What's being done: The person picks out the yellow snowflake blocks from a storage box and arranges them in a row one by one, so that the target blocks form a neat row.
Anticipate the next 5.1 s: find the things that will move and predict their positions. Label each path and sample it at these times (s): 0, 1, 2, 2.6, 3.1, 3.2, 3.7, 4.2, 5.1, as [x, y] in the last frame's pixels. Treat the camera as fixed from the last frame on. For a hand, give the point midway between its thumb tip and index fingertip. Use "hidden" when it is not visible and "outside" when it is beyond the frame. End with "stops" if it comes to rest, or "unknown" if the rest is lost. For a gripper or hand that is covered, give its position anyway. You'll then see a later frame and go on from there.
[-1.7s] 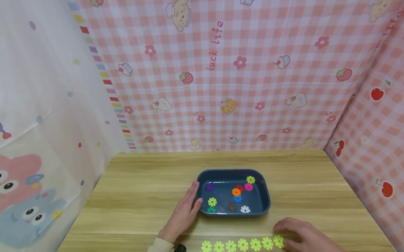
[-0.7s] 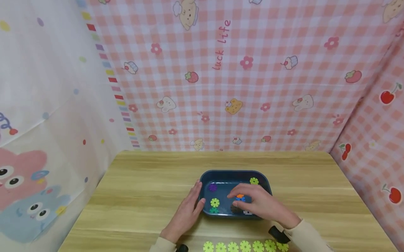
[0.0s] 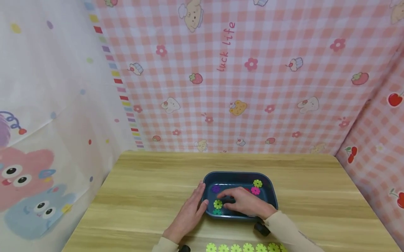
yellow snowflake block: [218, 204] [224, 205] [226, 206] [227, 203] [232, 200] [234, 199] [247, 201] [276, 211] [299, 244]
right hand: [217, 199] [220, 201] [222, 203] [222, 199] [228, 194] [230, 193] [244, 195] [271, 203] [293, 233]

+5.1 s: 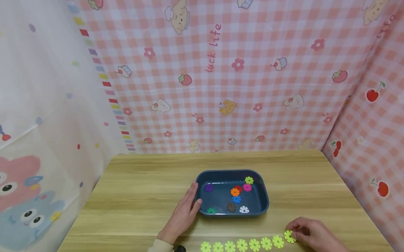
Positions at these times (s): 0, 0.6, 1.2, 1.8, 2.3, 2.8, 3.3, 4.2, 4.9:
yellow snowflake block: [249, 180] [249, 180] [249, 180] [248, 182] [245, 184] [242, 187] [234, 195] [232, 196] [234, 191]
orange snowflake block: [235, 192] [235, 192] [235, 192] [235, 192] [235, 192] [235, 192] [224, 195] stops
right hand: [285, 227] [283, 227] [261, 193] [242, 182] [237, 181] [234, 185] [229, 191] [226, 195] [228, 190]

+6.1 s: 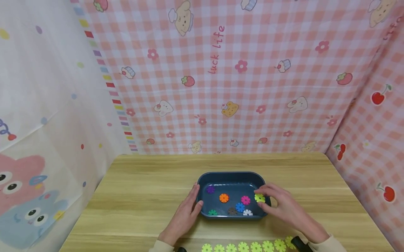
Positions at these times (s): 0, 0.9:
yellow snowflake block: [259, 198] [284, 213]
right hand: [252, 195] [275, 210]

